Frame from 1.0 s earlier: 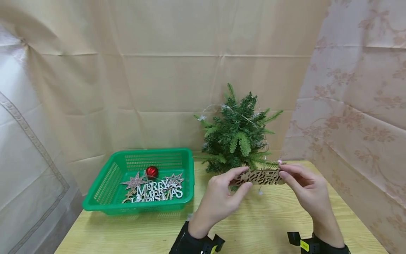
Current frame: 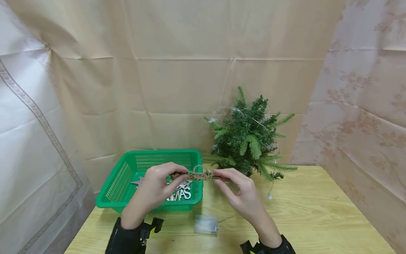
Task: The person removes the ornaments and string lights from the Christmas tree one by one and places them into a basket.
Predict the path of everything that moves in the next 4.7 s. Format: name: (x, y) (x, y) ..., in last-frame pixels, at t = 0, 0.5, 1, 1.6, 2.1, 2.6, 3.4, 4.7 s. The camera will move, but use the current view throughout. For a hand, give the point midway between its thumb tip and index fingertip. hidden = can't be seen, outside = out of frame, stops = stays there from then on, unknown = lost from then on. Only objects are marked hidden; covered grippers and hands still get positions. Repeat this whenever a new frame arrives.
wooden cut-out lettering ornament: (198, 176) (175, 166) (169, 167) (172, 175) (174, 181) (174, 183) (174, 185) hidden
left hand: (190, 176) (171, 164) (166, 166) (167, 174) (166, 177) (164, 188) (169, 185) unknown
right hand: (215, 178) (188, 195) (184, 206) stops

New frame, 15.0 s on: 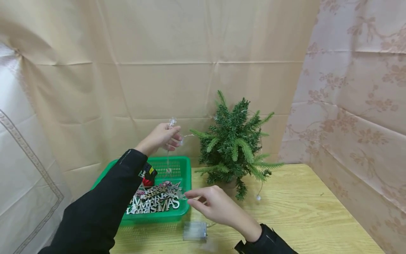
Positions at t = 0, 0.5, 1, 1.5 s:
string lights with battery box: (170, 169) (169, 151) (177, 126) hidden
left hand: (180, 129) (177, 122) (180, 109) unknown
right hand: (186, 199) (192, 211) (231, 176) unknown

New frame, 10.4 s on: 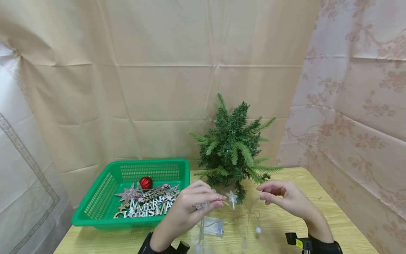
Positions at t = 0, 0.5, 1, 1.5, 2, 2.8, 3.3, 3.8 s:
string lights with battery box: (232, 210) (219, 215) (215, 218) (216, 221) (214, 219) (209, 212) (199, 212) (201, 216)
left hand: (223, 203) (216, 199) (220, 205) (228, 205) (224, 203) (209, 193) (193, 193) (189, 203)
right hand: (261, 192) (244, 198) (233, 196) (229, 190) (229, 192) (223, 206) (216, 229) (216, 233)

